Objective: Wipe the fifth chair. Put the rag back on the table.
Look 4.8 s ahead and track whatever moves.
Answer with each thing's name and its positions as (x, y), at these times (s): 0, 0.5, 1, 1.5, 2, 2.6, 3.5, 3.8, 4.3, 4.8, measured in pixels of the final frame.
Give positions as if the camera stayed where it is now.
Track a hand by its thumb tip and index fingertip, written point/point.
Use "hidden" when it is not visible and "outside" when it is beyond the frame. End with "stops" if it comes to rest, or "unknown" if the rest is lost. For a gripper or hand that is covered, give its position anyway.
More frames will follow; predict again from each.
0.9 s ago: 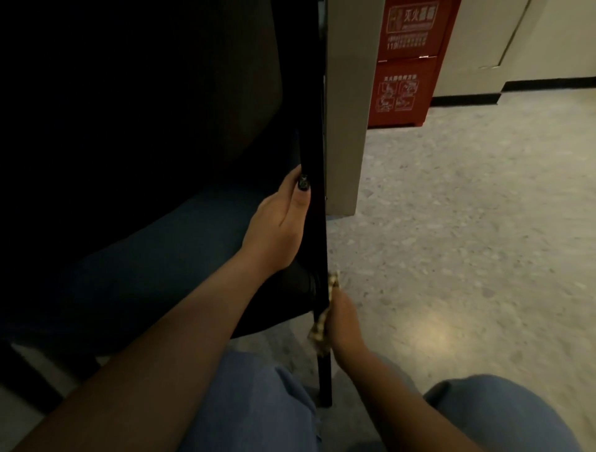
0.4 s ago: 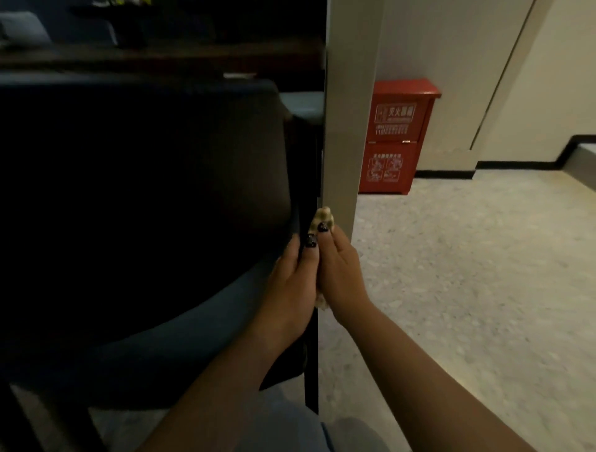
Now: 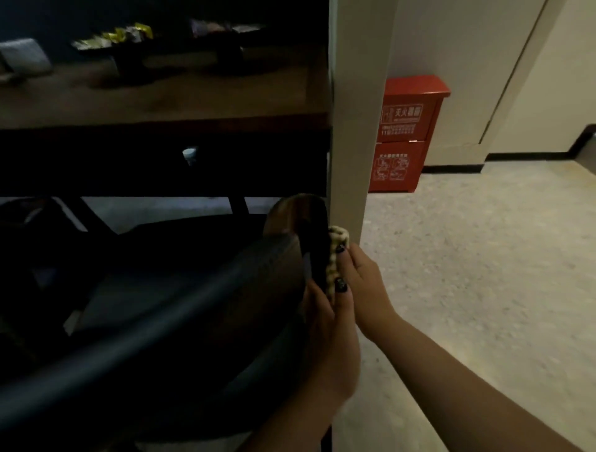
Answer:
green checkered rag: (334, 258) (507, 186) hidden hidden hidden outside (153, 19) (197, 74) (204, 89) (176, 34)
left hand: (343, 285)/(310, 262) (455, 194)/(434, 195) unknown
right hand: (339, 245)/(325, 253) (562, 113)/(450, 152) unknown

